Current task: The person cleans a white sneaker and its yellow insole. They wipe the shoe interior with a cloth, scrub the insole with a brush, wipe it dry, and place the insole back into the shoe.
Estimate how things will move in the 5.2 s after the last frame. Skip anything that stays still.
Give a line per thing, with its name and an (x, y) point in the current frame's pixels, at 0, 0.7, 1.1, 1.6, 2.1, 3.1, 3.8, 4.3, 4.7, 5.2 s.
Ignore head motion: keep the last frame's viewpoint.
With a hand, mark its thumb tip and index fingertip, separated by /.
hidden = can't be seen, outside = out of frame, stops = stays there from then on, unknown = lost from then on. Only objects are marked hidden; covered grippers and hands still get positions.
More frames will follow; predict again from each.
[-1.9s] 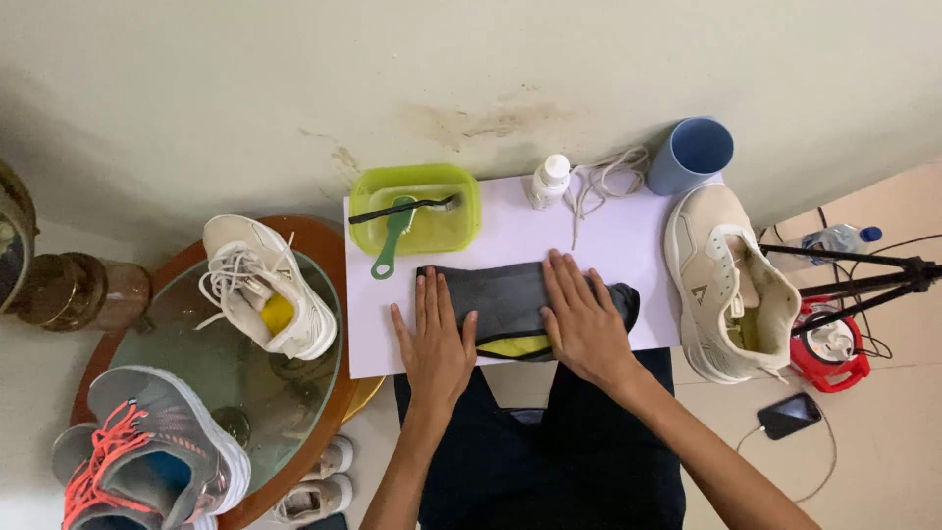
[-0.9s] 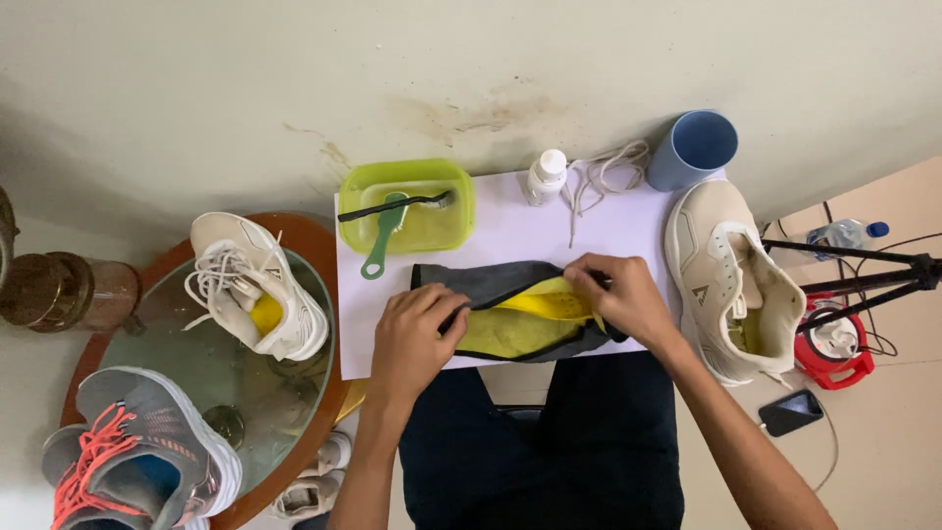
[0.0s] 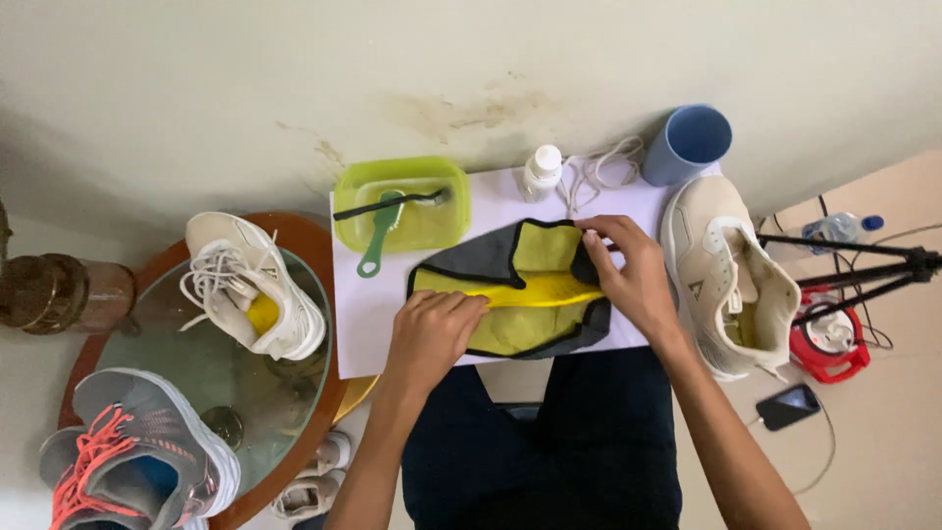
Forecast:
yellow insole: (523, 293) (526, 284) (533, 280) (532, 304) (542, 313) (632, 284) (740, 278) (688, 281) (610, 291) (607, 289)
white sneaker without laces: (727, 277) (727, 277) (727, 277) (727, 277) (727, 277) (739, 280) (777, 295) (804, 334) (740, 309) (741, 317)
left hand: (477, 312)/(488, 305) (461, 333)/(460, 278) (475, 339)/(470, 265) (468, 325)/(493, 306) (549, 332)/(538, 297) (665, 312)/(636, 255) (794, 299)/(740, 243) (754, 305)/(691, 238) (667, 317)/(610, 243) (619, 330)/(609, 231)
right hand: (589, 235)/(575, 223) (592, 229)/(578, 237) (599, 224)/(585, 232) (582, 274)/(585, 286) (580, 243)/(588, 290) (751, 309)/(765, 265) (757, 270)/(764, 272) (856, 232)/(821, 243) (779, 215)/(739, 220) (774, 261)/(727, 252)

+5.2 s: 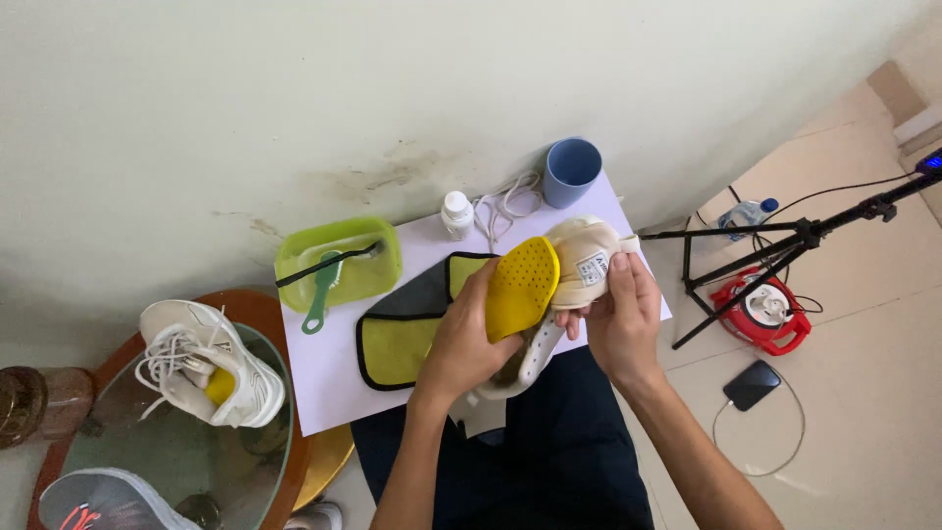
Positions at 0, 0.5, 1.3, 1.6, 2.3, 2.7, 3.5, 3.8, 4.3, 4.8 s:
grey and yellow-green cloth: (415, 325) (415, 325) (494, 305) (496, 319) (565, 283) (573, 270) stops
yellow insole: (508, 305) (489, 302) (292, 358) (295, 362) (385, 336) (361, 345) (332, 388) (370, 361) (369, 348) (367, 327)
white sneaker without laces: (556, 306) (536, 307) (405, 338) (405, 338) (405, 338) (422, 343) (414, 331) (429, 321) (435, 311) (438, 312)
left hand: (521, 339)/(499, 255) (500, 315)/(496, 254) (389, 335)/(378, 291) (398, 332)/(381, 286) (421, 334)/(421, 283) (416, 337)/(414, 283) (412, 384)/(390, 328) (440, 374)/(435, 308) (417, 385)/(404, 317) (448, 341)/(453, 312)
right hand: (621, 258)/(588, 257) (607, 233)/(586, 228) (454, 358)/(448, 324) (504, 310)/(495, 301) (546, 279)/(542, 241) (491, 300)/(497, 238) (494, 283)/(501, 257) (503, 286)/(510, 258) (511, 283)/(517, 261) (511, 292)/(519, 261)

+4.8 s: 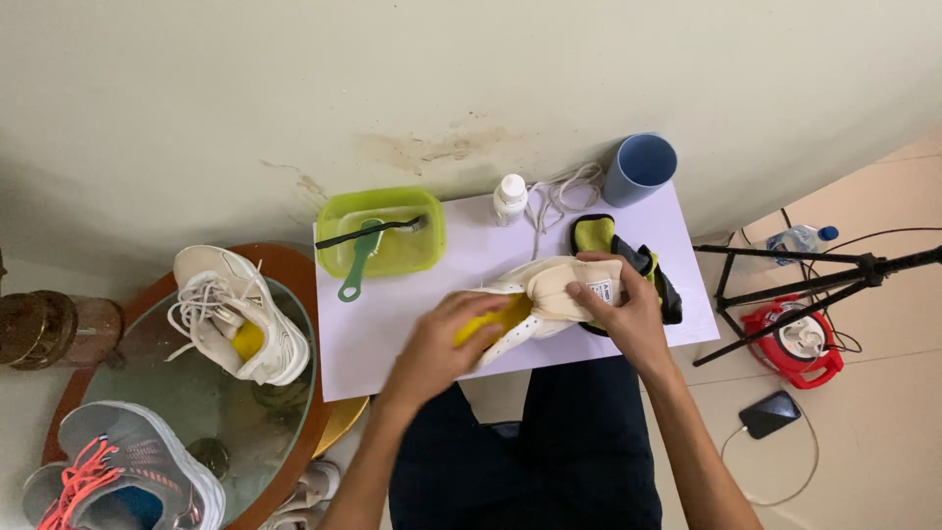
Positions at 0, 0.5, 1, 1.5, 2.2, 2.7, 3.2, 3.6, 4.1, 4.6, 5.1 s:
yellow insole: (489, 319) (476, 329) (475, 330) (475, 331) (432, 343) stops
white sneaker without laces: (530, 305) (514, 310) (512, 309) (511, 310) (497, 306) (478, 305) (468, 312) (468, 310) (465, 307) (460, 307) (451, 307)
left hand: (498, 329)/(508, 300) (440, 351)/(439, 308) (434, 337)/(444, 313) (434, 326)/(433, 319) (441, 306)/(451, 297) (440, 308)/(453, 299) (449, 308)/(458, 298) (444, 303)/(454, 294) (440, 305)/(452, 295) (442, 306)/(450, 294) (449, 301)/(450, 289)
right hand: (567, 286)/(579, 255) (571, 286)/(581, 257) (572, 289)/(582, 260) (569, 286)/(578, 259) (565, 271)/(568, 251) (481, 361)/(471, 348) (498, 342)/(498, 323) (530, 312)/(522, 309) (514, 330)/(505, 305) (513, 332)/(519, 320) (497, 335)/(495, 329)

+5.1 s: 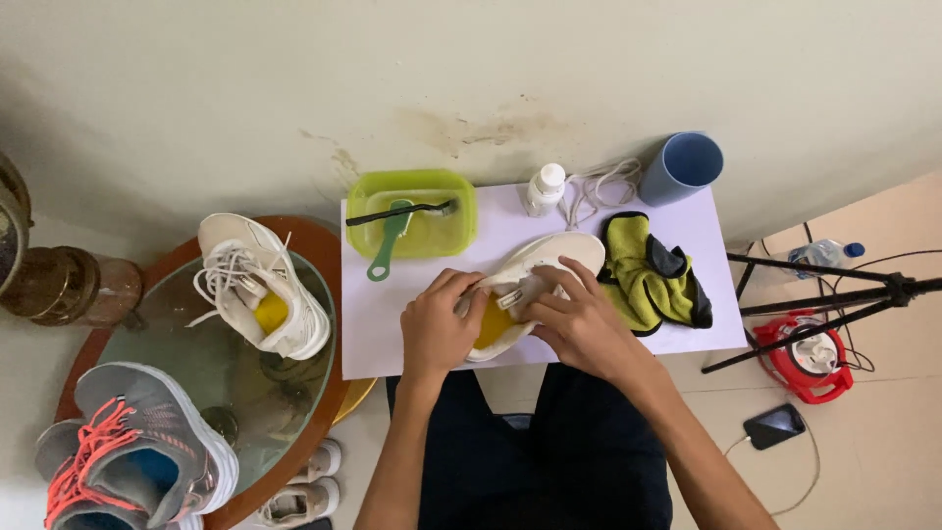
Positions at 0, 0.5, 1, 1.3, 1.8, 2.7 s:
white sneaker without laces: (520, 291) (516, 294) (532, 301) (530, 295) (532, 292) (545, 320)
left hand: (484, 287)/(485, 276) (367, 358)/(431, 272) (539, 323)/(462, 253) (542, 312)/(469, 242) (537, 306)/(470, 243) (411, 217)/(403, 207)
right hand: (528, 326)/(527, 320) (559, 267)/(546, 265) (573, 285)/(557, 265) (571, 286)/(554, 262) (539, 308)/(564, 251) (544, 320)/(532, 299)

